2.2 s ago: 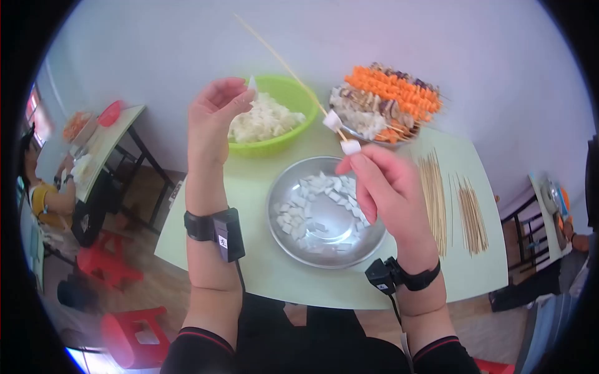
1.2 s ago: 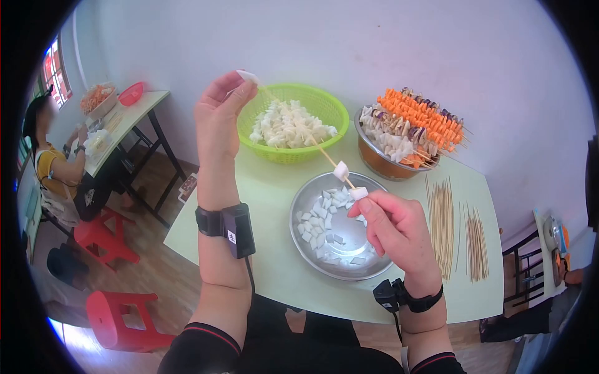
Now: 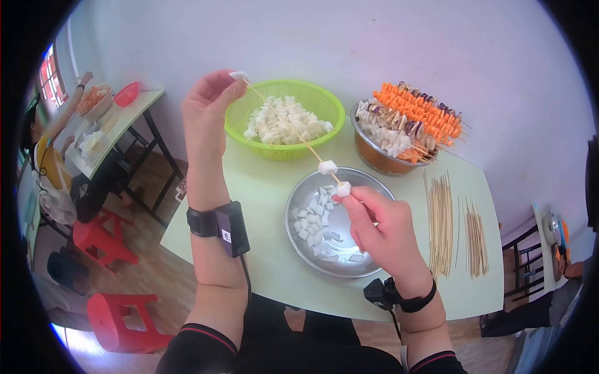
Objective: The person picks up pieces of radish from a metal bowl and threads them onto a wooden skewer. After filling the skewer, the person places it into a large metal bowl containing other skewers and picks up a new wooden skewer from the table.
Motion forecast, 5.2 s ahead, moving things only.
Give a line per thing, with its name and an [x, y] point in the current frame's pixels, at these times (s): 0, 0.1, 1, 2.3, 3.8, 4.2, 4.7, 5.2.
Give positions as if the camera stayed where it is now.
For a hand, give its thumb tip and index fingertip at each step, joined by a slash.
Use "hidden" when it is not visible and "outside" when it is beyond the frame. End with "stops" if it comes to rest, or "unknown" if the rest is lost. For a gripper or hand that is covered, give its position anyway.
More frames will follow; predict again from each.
wooden skewer with radish pieces: [303, 140] [302, 139] [314, 141] [347, 129] [424, 145] [429, 127] [365, 120] [346, 134]
long white radish piece: [239, 75] [241, 75] [264, 77] [342, 121] hidden [423, 118] [373, 135] [360, 153]
thick white radish piece: hidden hidden hidden hidden hidden [376, 148] [281, 63] [262, 60]
left hand: [239, 82]/[234, 72] [240, 83]/[236, 72] [266, 86]/[261, 75] [339, 129]/[336, 117] [349, 210]/[352, 208] [369, 154]/[371, 148] [272, 69]/[280, 60] [252, 67]/[257, 61]
right hand: [355, 198]/[347, 199] [352, 201]/[341, 210] [353, 197]/[330, 214] [366, 181]/[346, 195] [434, 171]/[411, 178] [444, 175]/[423, 184] [411, 190]/[394, 196] [403, 204]/[390, 210]

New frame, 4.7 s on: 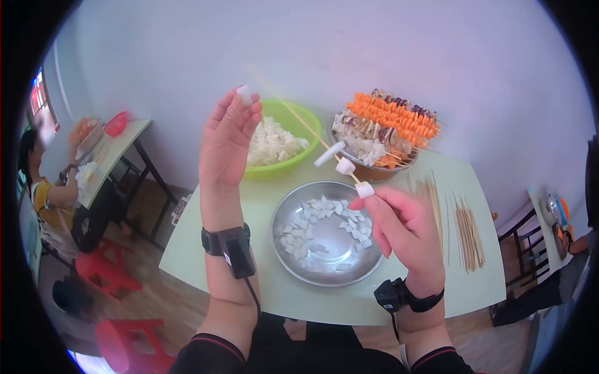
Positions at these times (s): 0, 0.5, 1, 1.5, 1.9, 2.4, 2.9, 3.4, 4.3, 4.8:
wooden skewer with radish pieces: [320, 140] [305, 156] [300, 159] [299, 157] [299, 153] [281, 167] [279, 165] [293, 159] [311, 136] [361, 143]
long white radish piece: [329, 153] [320, 172] [316, 176] [315, 170] [313, 164] [290, 177] [288, 177] [296, 167] [315, 146] hidden
thick white radish piece: [244, 94] [228, 93] [223, 95] [228, 102] [227, 106] [225, 101] [226, 105] [263, 110] [303, 119] [314, 126]
left hand: [236, 101]/[244, 91] [219, 101]/[224, 94] [215, 103]/[218, 94] [223, 109]/[223, 100] [223, 112]/[224, 104] [223, 108]/[219, 102] [225, 113]/[221, 107] [255, 120]/[253, 112] [297, 131]/[294, 124] [303, 139]/[303, 127]
right hand: [371, 202]/[357, 208] [364, 216]/[354, 221] [361, 223]/[351, 224] [360, 207]/[355, 215] [361, 193]/[352, 192] [330, 218]/[323, 228] [324, 218]/[318, 229] [326, 212]/[319, 222] [343, 188]/[328, 205] unknown

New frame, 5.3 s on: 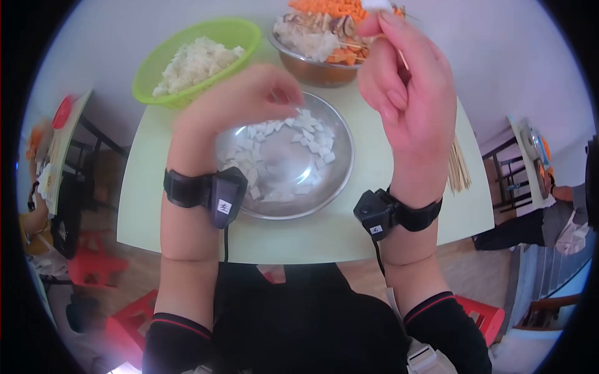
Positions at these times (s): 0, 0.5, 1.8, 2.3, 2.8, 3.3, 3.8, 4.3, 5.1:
wooden skewer with radish pieces: [374, 3] [393, 6] [185, 38] [185, 39] [183, 39] [176, 46] [178, 43] [176, 53] [188, 32]
long white radish piece: hidden hidden [212, 47] [210, 47] [208, 46] [197, 58] [204, 46] [192, 63] [195, 41]
thick white radish piece: hidden hidden [191, 40] [190, 41] [188, 41] [177, 47] [181, 45] [175, 52] [182, 28]
small white radish piece: hidden hidden [116, 28] [112, 27] [108, 26] [104, 29] [110, 29] [115, 25] [161, 5]
left hand: [290, 112]/[295, 103] [293, 135]/[296, 131] [112, 35]/[111, 31] unknown
right hand: [397, 19]/[364, 35] [422, 22]/[385, 41] [286, 77]/[279, 107] [283, 75]/[276, 107] [283, 74]/[273, 107] [265, 94]/[257, 102] [278, 73]/[257, 107] [245, 104]/[238, 116] [243, 88]/[228, 122]

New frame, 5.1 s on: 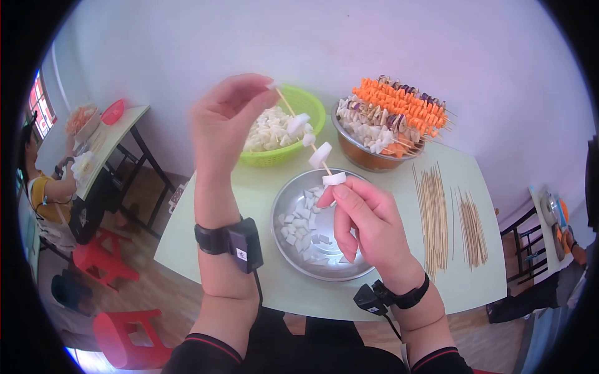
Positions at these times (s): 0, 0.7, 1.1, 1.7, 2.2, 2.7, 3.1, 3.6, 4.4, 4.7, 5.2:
wooden skewer with radish pieces: [303, 129] [318, 121] [322, 117] [316, 119] [365, 110] [374, 110] [383, 110] [394, 109] [311, 130] [312, 132] [306, 136]
long white radish piece: [309, 139] [323, 131] [325, 125] [320, 129] [365, 113] [374, 111] [382, 110] [393, 108] [329, 145] [330, 148] [326, 152]
thick white radish piece: [299, 123] [313, 115] [317, 109] [313, 111] [358, 101] [368, 98] [376, 95] [387, 92] [314, 131] [315, 133] [309, 138]
small white radish piece: [272, 85] [304, 96] [311, 99] [308, 102] hidden hidden hidden [379, 82] [300, 122] [301, 124] [294, 128]
white radish piece: hidden hidden hidden hidden hidden hidden hidden [345, 166] [235, 79] [229, 78] [224, 79]
left hand: [266, 95]/[265, 81] [300, 106]/[298, 92] [303, 108]/[302, 92] [300, 110]/[304, 95] [312, 120]/[314, 104] [354, 217]/[359, 206] [358, 217]/[361, 214] [344, 166]/[344, 157] [228, 89]/[227, 80] [224, 86]/[222, 80] [220, 87]/[216, 81]
right hand: [343, 189]/[325, 208] [354, 177]/[336, 198] [354, 175]/[335, 194] [344, 184]/[334, 189] [390, 162]/[372, 175] [449, 157]/[422, 162] [456, 162]/[434, 168] [423, 162]/[401, 176] [376, 189]/[362, 205] [378, 193]/[365, 211] [374, 196]/[363, 213]

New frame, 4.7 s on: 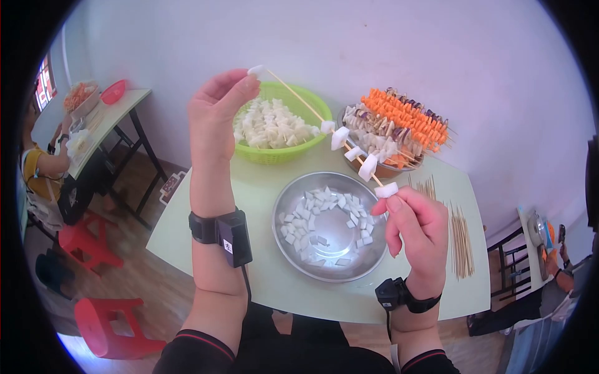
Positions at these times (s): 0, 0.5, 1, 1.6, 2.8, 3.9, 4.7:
wooden skewer with radish pieces: [337, 136] [332, 139] [320, 142] [329, 142] [337, 132] [446, 119] [488, 140]
long white radish piece: [353, 153] [348, 157] [336, 161] [342, 154] [341, 137] [445, 119] [488, 136]
thick white radish piece: [340, 137] [333, 141] [322, 145] [329, 141] [334, 125] [446, 107] hidden
small white radish piece: [328, 127] [320, 130] [312, 133] [319, 131] [327, 112] [444, 97] hidden
white radish piece: [256, 71] [249, 71] [246, 68] [256, 77] [315, 94] [444, 91] hidden
left hand: [251, 78]/[246, 72] [246, 78]/[241, 71] [245, 77]/[238, 70] [251, 85]/[245, 78] [310, 104]/[305, 94] [328, 164]/[325, 160] [336, 167]/[333, 163]
right hand: [394, 200]/[379, 215] [390, 202]/[377, 217] [378, 206]/[362, 220] [382, 196]/[368, 203] [372, 182]/[351, 197] [451, 166]/[432, 170] [482, 173]/[464, 177]

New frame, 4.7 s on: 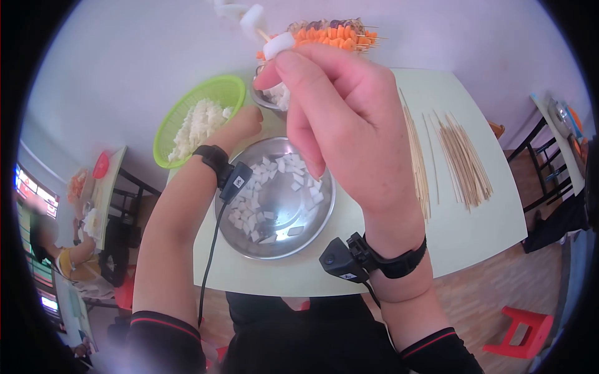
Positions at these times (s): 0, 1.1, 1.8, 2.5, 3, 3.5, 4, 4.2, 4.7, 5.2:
wooden skewer with radish pieces: [245, 13] [184, 46] [189, 53] [189, 51] [182, 79] [179, 88] [172, 106] [163, 128] [152, 141] hidden
long white radish piece: [232, 11] [182, 48] [192, 54] [194, 54] [188, 82] [193, 99] [180, 114] [171, 134] [163, 148] hidden
thick white radish piece: hidden [168, 39] [177, 48] [179, 49] [176, 75] [183, 92] [170, 106] [160, 125] [153, 142] hidden
small white radish piece: hidden [156, 37] [163, 44] [166, 44] [165, 70] [175, 88] [161, 102] [152, 123] [145, 138] hidden
white radish piece: hidden [149, 32] [154, 40] [157, 40] [157, 65] [167, 83] [153, 99] [145, 118] [137, 135] hidden
thin white radish sliver: hidden hidden hidden hidden [195, 96] [164, 102] [149, 100] [126, 110] [111, 115] [108, 115]
left hand: [269, 133]/[269, 130] [270, 135]/[269, 127] [272, 128]/[272, 125] [269, 128]/[270, 124] [194, 114]/[197, 103] [158, 107]/[161, 100] [144, 111]/[148, 104] [122, 121]/[125, 113] [109, 128]/[110, 121] [106, 129]/[106, 123]
right hand: [289, 62]/[269, 89] [245, 89]/[229, 118] [245, 90]/[233, 116] [246, 87]/[232, 113] [228, 107]/[221, 134] [220, 127]/[218, 153] [207, 145]/[206, 165] [195, 161]/[201, 181] [189, 178]/[197, 197] unknown

